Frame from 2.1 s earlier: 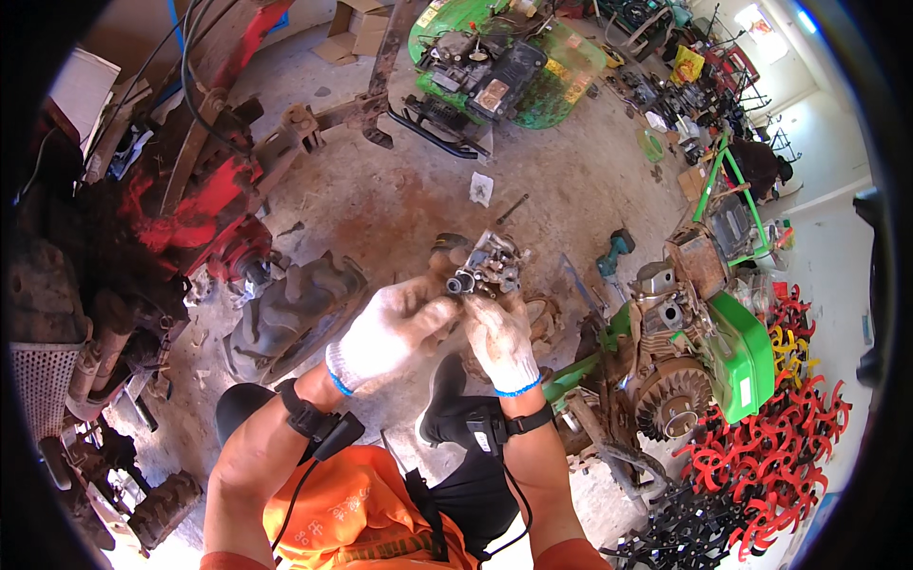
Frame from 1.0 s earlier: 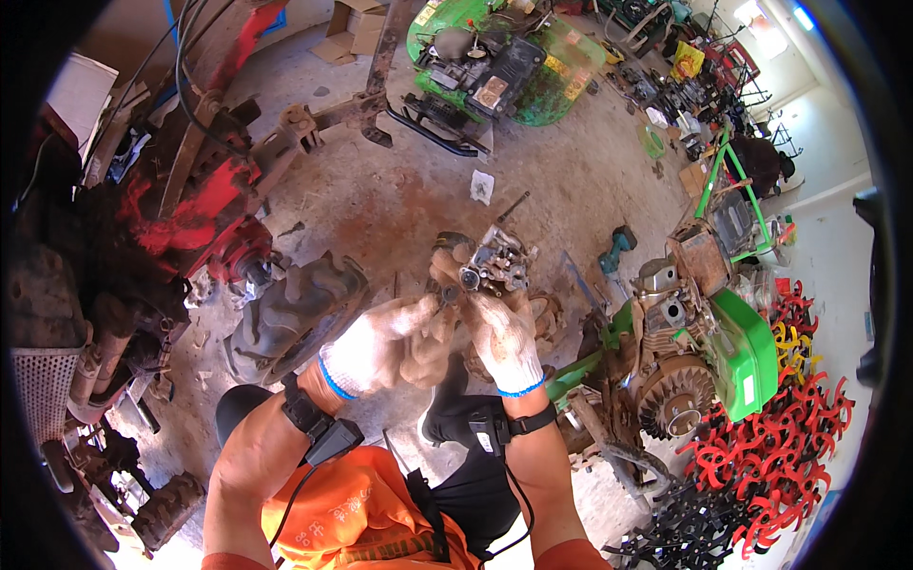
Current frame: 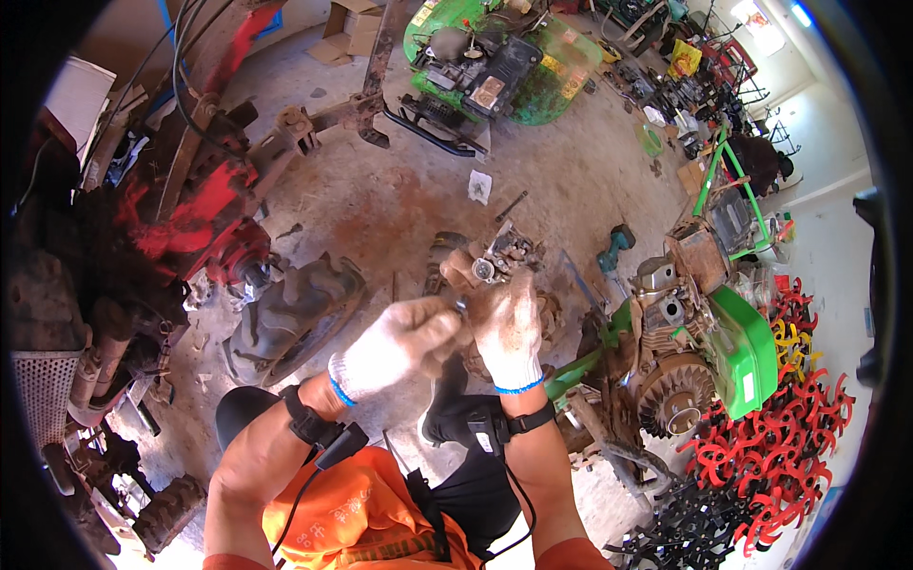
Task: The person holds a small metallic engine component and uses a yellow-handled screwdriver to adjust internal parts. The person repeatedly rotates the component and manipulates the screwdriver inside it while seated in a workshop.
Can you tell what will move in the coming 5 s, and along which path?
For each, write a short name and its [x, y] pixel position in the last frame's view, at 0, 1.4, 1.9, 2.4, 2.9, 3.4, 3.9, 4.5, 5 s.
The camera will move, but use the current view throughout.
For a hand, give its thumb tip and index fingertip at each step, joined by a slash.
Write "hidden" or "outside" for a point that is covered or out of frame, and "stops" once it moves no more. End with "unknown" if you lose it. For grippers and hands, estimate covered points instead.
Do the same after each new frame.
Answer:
metal carburetor: [508, 255] [486, 265] [479, 266] [473, 265] [486, 259] [482, 258] [479, 258] [455, 250] [441, 255]
black plastic choke lever: [461, 306] [455, 293] [450, 291] [447, 291] [442, 285] [439, 274] [449, 290] [437, 280] [422, 280]
left hand: [457, 320]/[462, 340] [455, 322]/[445, 319] [450, 320]/[445, 326] [433, 293]/[429, 297] [431, 281]/[431, 298] [434, 278]/[439, 307] [438, 304]/[427, 307] [425, 299]/[421, 293] [423, 303]/[409, 301]
right hand: [526, 264]/[481, 243] [452, 293]/[446, 267] [455, 299]/[454, 285] [454, 298]/[462, 289] [499, 278]/[475, 254] [497, 266]/[459, 264] [488, 284]/[470, 268] [465, 283]/[477, 239] [456, 282]/[466, 240]

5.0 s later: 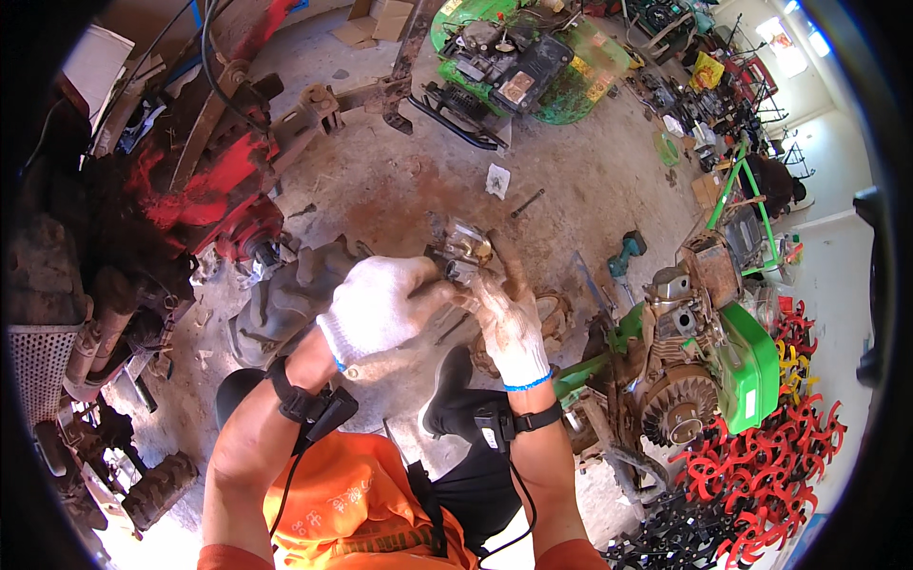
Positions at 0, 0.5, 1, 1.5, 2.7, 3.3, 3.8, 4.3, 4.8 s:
metal carburetor: [465, 247] [473, 247] [478, 250] [476, 249] [481, 246] [482, 242] [487, 240] [490, 241] [497, 251]
black plastic choke lever: [445, 271] [449, 271] [452, 270] [454, 269] [454, 256] [466, 258] [465, 262] [466, 268] [476, 278]
left hand: [446, 294]/[430, 290] [451, 285]/[457, 254] [444, 287]/[462, 260] [440, 286]/[463, 260] [437, 254]/[448, 244] [449, 269]/[453, 254] [444, 275]/[447, 259] [446, 282]/[449, 271] [446, 300]/[468, 286]
right hand: [480, 275]/[490, 233] [485, 272]/[492, 237] [493, 273]/[477, 245] [494, 268]/[464, 256] [517, 261]/[469, 242] [503, 263]/[470, 236] [478, 281]/[499, 229] [472, 286]/[511, 230] [495, 279]/[496, 242]

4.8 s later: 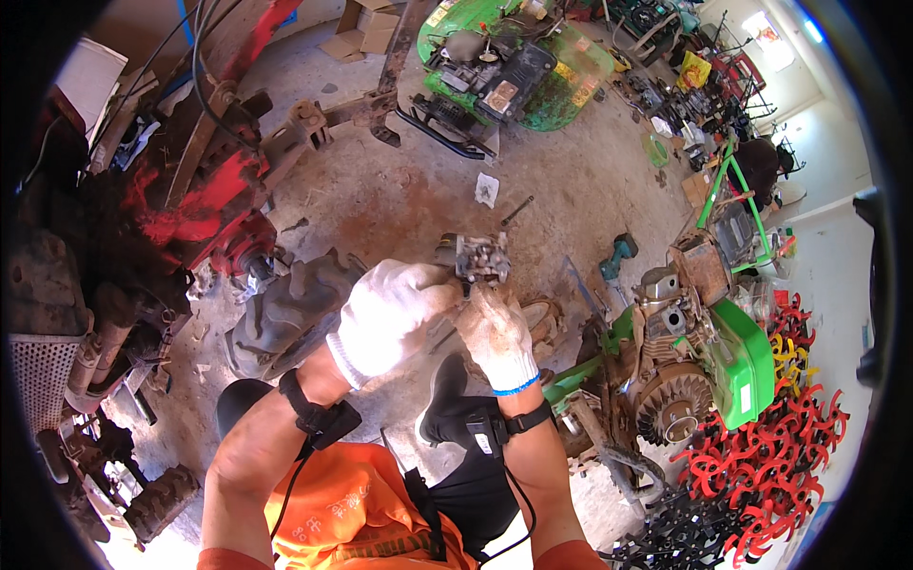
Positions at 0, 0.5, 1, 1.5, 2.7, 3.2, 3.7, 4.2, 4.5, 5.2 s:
metal carburetor: [482, 259] [490, 266] [494, 268] [499, 269] [508, 265] [509, 268] [510, 263] [513, 263] [503, 258] [491, 263]
black plastic choke lever: [462, 286] [457, 295] [462, 293] [467, 296] [466, 295] [474, 305] [472, 298] [474, 306] [462, 288] [466, 286]
left hand: [434, 308]/[454, 294] [447, 307]/[452, 279] [456, 311]/[450, 289] [454, 310]/[453, 287] [446, 293]/[463, 322] [457, 299]/[473, 314] [464, 312]/[463, 298] [464, 322]/[463, 305] [453, 301]/[455, 287] [457, 301]/[450, 288]
right hand: [481, 287]/[481, 251] [476, 297]/[474, 266] [480, 305]/[479, 277] [472, 316]/[478, 283] [493, 295]/[486, 242] [479, 303]/[498, 243] [492, 292]/[496, 243] [490, 296]/[506, 240] [494, 294]/[497, 248] [474, 299]/[484, 247]

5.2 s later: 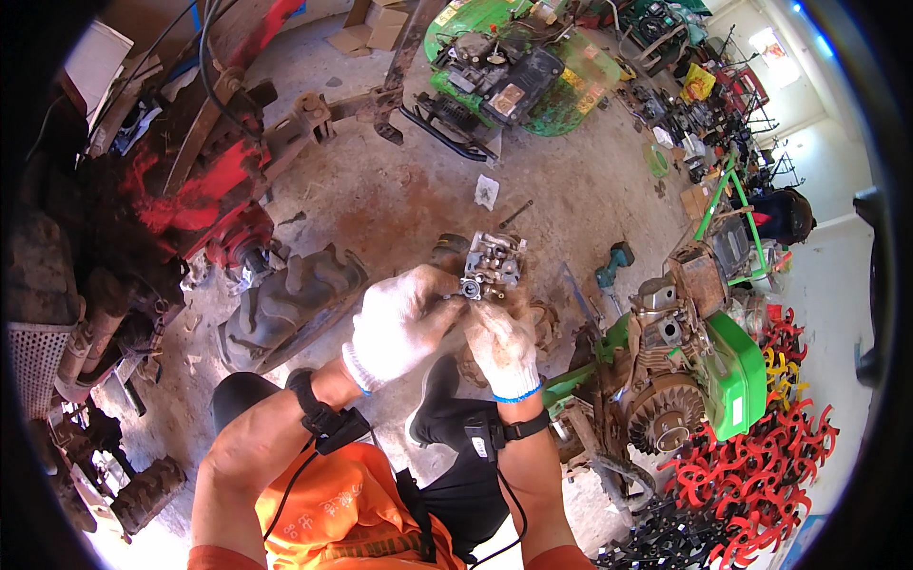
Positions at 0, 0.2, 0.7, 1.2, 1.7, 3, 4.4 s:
metal carburetor: [492, 266] [492, 265] [496, 270] [509, 270] [506, 274] [523, 274] [510, 280]
black plastic choke lever: [466, 289] [465, 291] [469, 296] [476, 293] [476, 297] [530, 320] [511, 331]
left hand: [457, 304]/[450, 290] [452, 304]/[447, 288] [456, 310]/[451, 297] [469, 320]/[458, 290] [464, 316]/[457, 282] [455, 307]/[444, 275] [458, 319]/[453, 291]
right hand: [474, 302]/[485, 251] [470, 307]/[498, 247] [473, 301]/[490, 245] [499, 298]/[486, 251] [476, 312]/[485, 259] [553, 308]/[502, 248] [534, 306]/[478, 261]

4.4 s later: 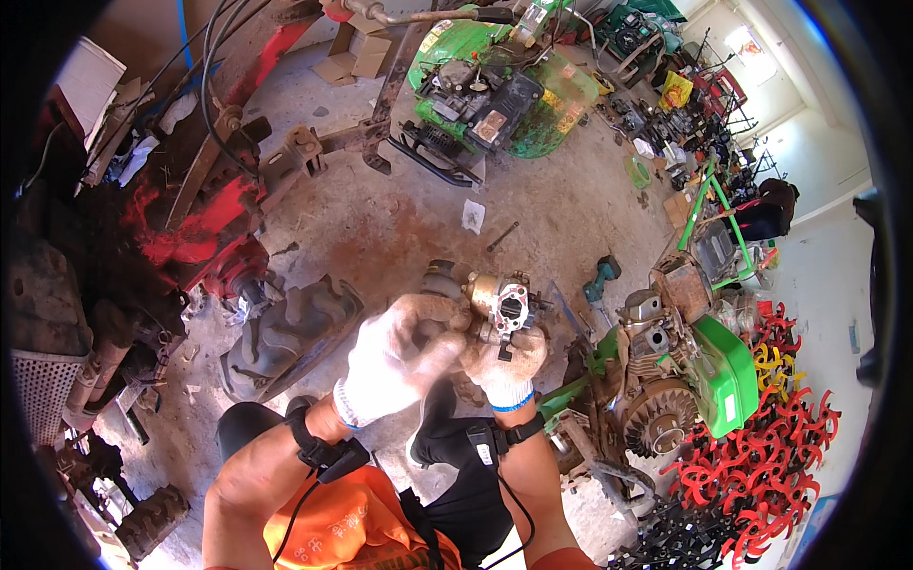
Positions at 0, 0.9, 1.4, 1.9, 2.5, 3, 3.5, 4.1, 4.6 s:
metal carburetor: [501, 304] [490, 289] [494, 291] [489, 288] [485, 288] [494, 282] [508, 285] [507, 281] [520, 284]
black plastic choke lever: [505, 351] [474, 321] [468, 322] [465, 315] [459, 316] [465, 311] [485, 315] stops
left hand: [455, 342]/[449, 316] [440, 324]/[438, 296] [463, 340]/[459, 317] [452, 332]/[452, 314] [450, 330]/[448, 313] [423, 306]/[420, 291] [453, 331]/[452, 311] [416, 314]/[415, 298] [355, 385]/[354, 379]
right hand: [525, 326]/[470, 287] [472, 322]/[457, 299] [476, 325]/[468, 283] [465, 330]/[462, 284] [464, 319]/[469, 279] [479, 316]/[477, 286] [501, 315]/[483, 290] [511, 310]/[486, 285] [516, 310]/[489, 299]

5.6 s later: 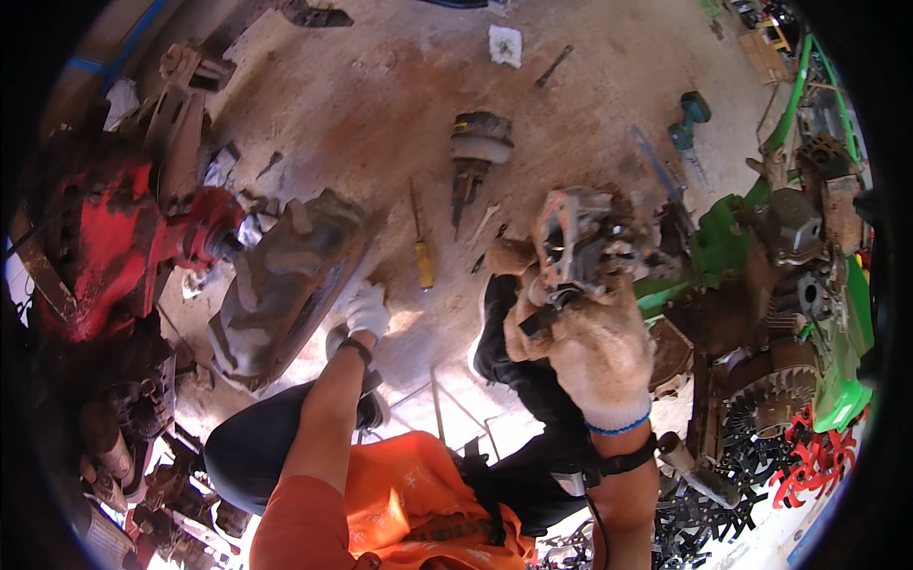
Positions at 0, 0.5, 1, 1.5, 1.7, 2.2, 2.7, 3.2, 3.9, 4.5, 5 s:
metal carburetor: [589, 242] [597, 223] [614, 232] [582, 229] [561, 214] [552, 228] [556, 216] [512, 199] [496, 216] [458, 232] [450, 222]
black plastic choke lever: [545, 315] [540, 280] [533, 300] [504, 293] [490, 278] [476, 296] [480, 281] [467, 255] [466, 267] [441, 287] [434, 275]
thin metal pin: hidden hidden [407, 318] [422, 328] [413, 329] [365, 303] [378, 300] [430, 302] hidden hidden hidden
left hand: [383, 305]/[380, 293] [404, 283]/[406, 270] [459, 397]/[457, 365] [415, 364]/[418, 321] [391, 360]/[402, 309] [337, 319]/[378, 276] [353, 323]/[374, 270] [402, 331]/[411, 293] [407, 336]/[413, 300] [399, 335]/[385, 300] [401, 333]/[381, 301]
right hand: [549, 319]/[551, 277] [577, 282]/[560, 241] [555, 309]/[554, 225] [527, 309]/[524, 220] [513, 296]/[512, 213] [511, 315]/[504, 197] [513, 300]/[506, 178] [457, 283]/[522, 147] [437, 302]/[527, 139] [412, 335]/[494, 141] [419, 322]/[493, 148]

